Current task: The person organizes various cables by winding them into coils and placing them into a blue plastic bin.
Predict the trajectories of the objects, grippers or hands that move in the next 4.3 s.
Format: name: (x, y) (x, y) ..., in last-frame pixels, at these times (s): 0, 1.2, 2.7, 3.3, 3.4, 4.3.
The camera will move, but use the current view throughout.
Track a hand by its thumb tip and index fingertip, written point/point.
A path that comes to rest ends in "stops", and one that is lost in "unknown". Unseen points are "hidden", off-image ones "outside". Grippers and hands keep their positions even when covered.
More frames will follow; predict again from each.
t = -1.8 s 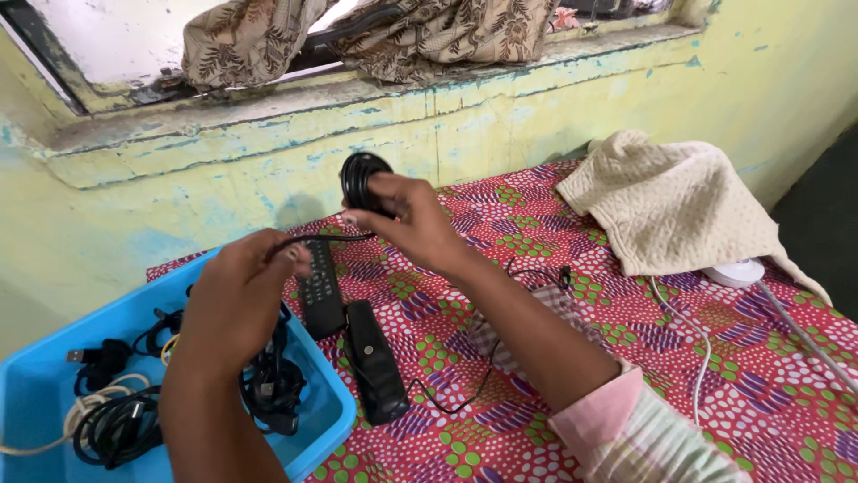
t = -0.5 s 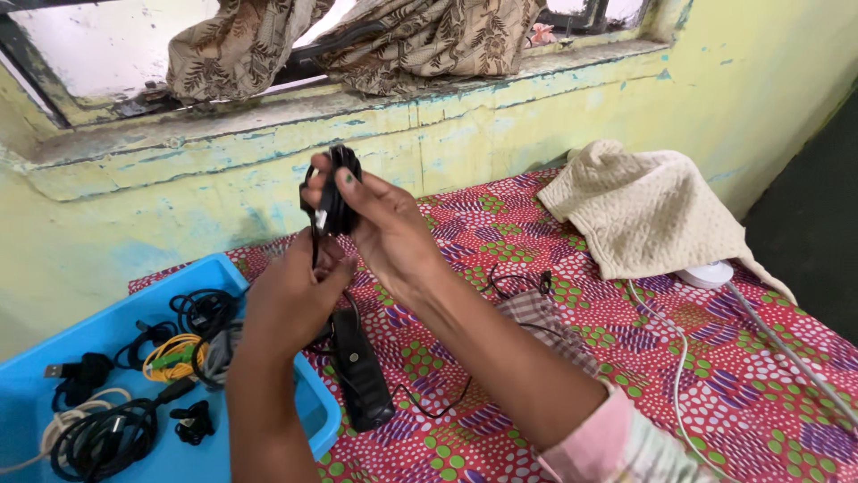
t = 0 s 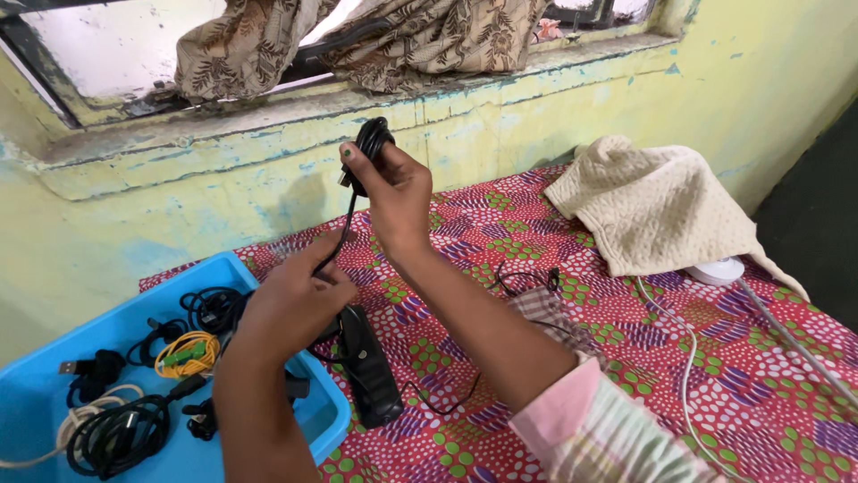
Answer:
thick black USB cable: (366, 156) (348, 276) (356, 204) (435, 170) (440, 175) (404, 201)
left hand: (348, 286)/(337, 234) (290, 221)/(292, 205) (325, 242)/(330, 222) (341, 311)/(372, 300) (328, 305)/(357, 307) (105, 297)/(219, 264)
right hand: (348, 150)/(346, 150) (359, 292)/(336, 282) (384, 186)/(346, 186) (446, 147)/(431, 149) (446, 154)/(435, 156) (397, 184)/(390, 188)

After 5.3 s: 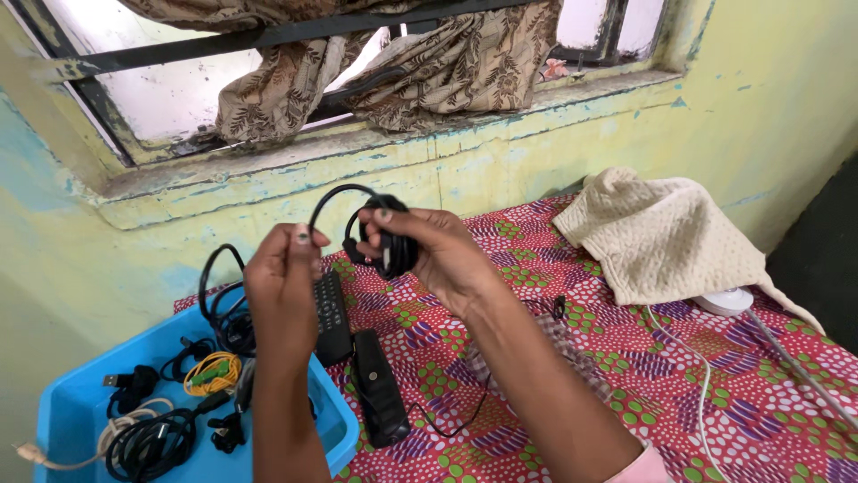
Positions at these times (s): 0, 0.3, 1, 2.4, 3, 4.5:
thick black USB cable: (386, 236) (355, 270) (356, 261) (334, 284) (349, 258) (303, 273)
left hand: (303, 231)/(322, 243) (307, 256)/(294, 238) (312, 262)/(318, 297) (290, 234)/(295, 242) (283, 229)/(337, 247) (275, 236)/(294, 283)
right hand: (385, 213)/(368, 220) (352, 279)/(339, 271) (344, 308)/(332, 269) (351, 304)/(312, 282) (367, 252)/(336, 242) (357, 260)/(337, 259)

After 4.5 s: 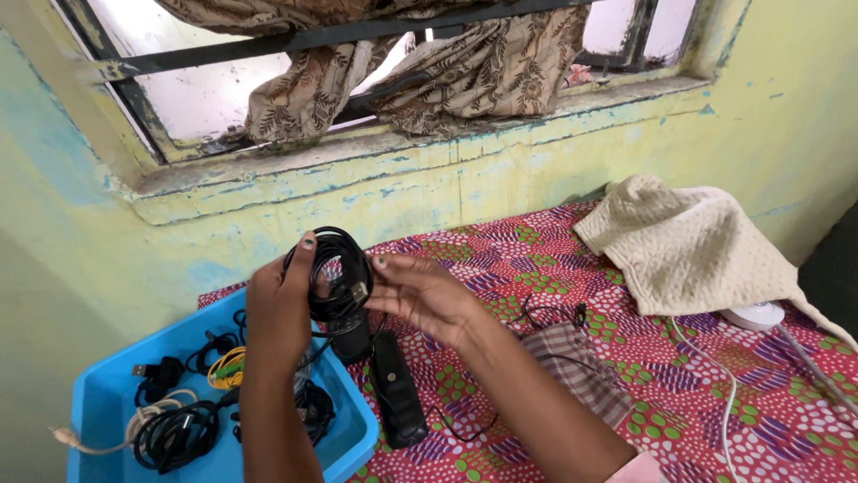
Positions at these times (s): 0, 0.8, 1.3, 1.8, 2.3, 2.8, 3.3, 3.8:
thick black USB cable: (331, 274) (316, 281) (356, 281) (359, 278) (370, 274) (371, 276) (370, 276) (376, 271)
left hand: (306, 237)/(322, 284) (335, 269)/(306, 285) (359, 273)/(353, 279) (362, 280)/(352, 280) (365, 270)/(344, 264) (366, 273)/(350, 275) (368, 274)/(356, 282) (372, 278)/(365, 277)
right hand: (384, 263)/(364, 261) (400, 251)/(397, 223) (402, 267)/(396, 242) (369, 277)/(364, 266) (384, 265)/(374, 273) (385, 267)/(374, 277) (385, 264)/(376, 260) (390, 262)/(390, 239)

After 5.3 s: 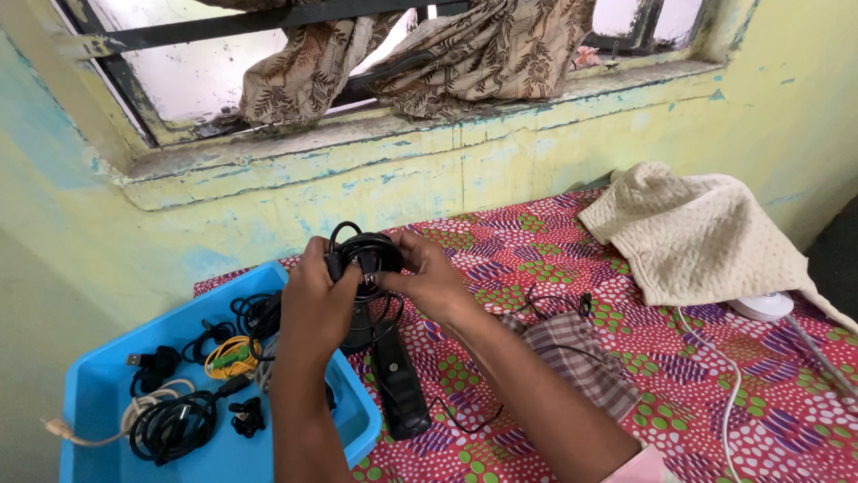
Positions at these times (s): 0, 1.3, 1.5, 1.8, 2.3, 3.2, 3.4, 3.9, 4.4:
thick black USB cable: (366, 264) (376, 264) (376, 267) (374, 272) (353, 271) (344, 265) (342, 265) (378, 275) (386, 275)
left hand: (355, 265)/(337, 261) (369, 262)/(349, 243) (368, 262)/(358, 247) (367, 265)/(334, 219) (352, 260)/(341, 252) (333, 259)/(276, 243) (326, 263)/(274, 249) (376, 271)/(373, 270) (393, 273)/(383, 278)
right hand: (377, 280)/(370, 250) (391, 262)/(382, 257) (388, 269)/(379, 267) (390, 283)/(380, 274) (380, 289)/(378, 239) (342, 321)/(345, 297) (342, 320)/(347, 299) (427, 224)/(411, 235) (427, 226)/(426, 232)

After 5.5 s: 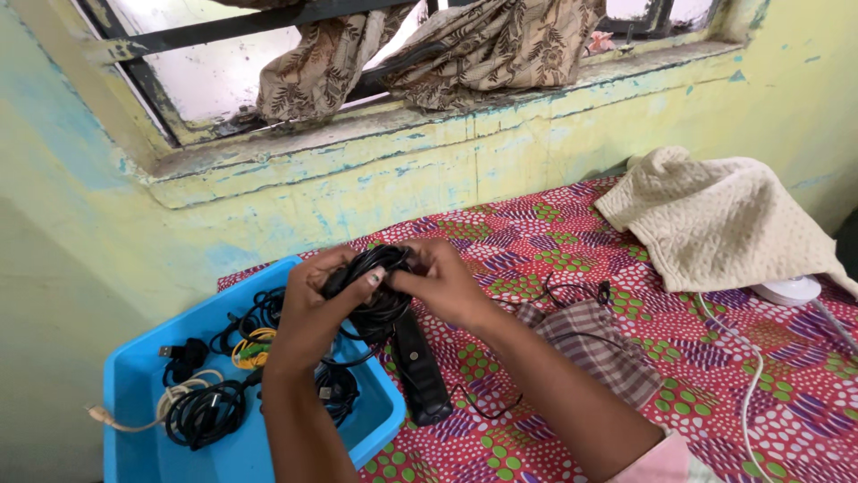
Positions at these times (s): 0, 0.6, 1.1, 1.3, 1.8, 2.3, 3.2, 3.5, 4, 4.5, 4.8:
thick black USB cable: (374, 282) (391, 282) (395, 267) (396, 268) (391, 269) (386, 271) (389, 266) (392, 261) (385, 271) (379, 273) (387, 266)
left hand: (377, 277)/(370, 279) (388, 285)/(379, 261) (388, 284)/(375, 298) (393, 282)/(385, 286) (390, 276)/(380, 280) (384, 275)/(375, 272) (386, 264)/(382, 268) (389, 262)/(376, 261) (377, 265)/(359, 261) (387, 264)/(381, 259) (385, 266)/(371, 254)
right hand: (389, 279)/(382, 269) (401, 272)/(387, 274) (403, 259)/(392, 262) (404, 263)/(393, 264) (402, 264)/(396, 268) (396, 270)/(387, 278) (406, 261)/(390, 273) (398, 263)/(387, 274) (398, 264)/(415, 217) (396, 263)/(392, 246) (404, 258)/(404, 239)

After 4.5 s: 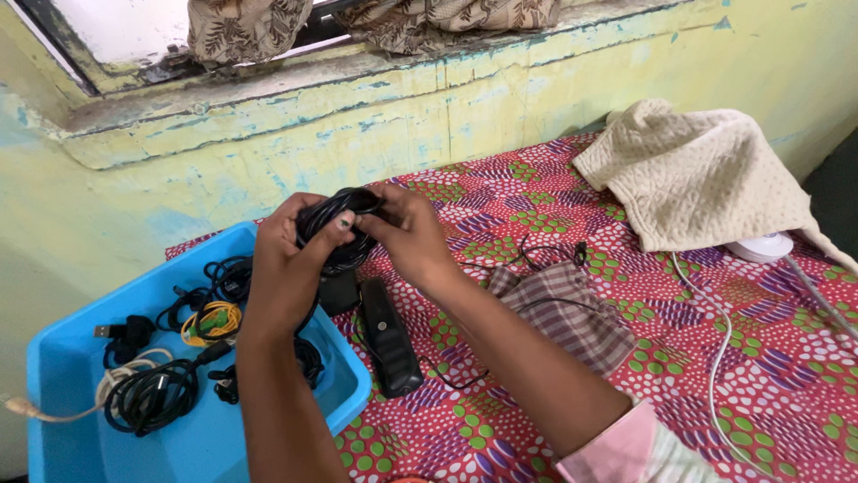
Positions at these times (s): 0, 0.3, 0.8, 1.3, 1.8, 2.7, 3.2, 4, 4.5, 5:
thick black USB cable: (339, 231) (348, 222) (351, 222) (367, 225) (363, 225) (357, 224) (347, 204) (348, 211) (354, 174) (364, 195)
left hand: (346, 220)/(340, 214) (344, 223)/(327, 209) (340, 210)/(337, 202) (361, 231)/(351, 211) (353, 227)/(311, 191) (347, 219)/(351, 206) (333, 203)/(339, 190) (327, 200)/(324, 184) (346, 192)/(328, 202) (361, 216)/(351, 208)
right hand: (359, 220)/(353, 201) (367, 214)/(367, 192) (372, 213)/(371, 209) (384, 211)/(390, 188) (391, 210)/(380, 209) (396, 204)/(372, 209) (366, 188)/(358, 185) (363, 208)/(360, 187) (376, 178)/(375, 176) (374, 203)/(372, 178)

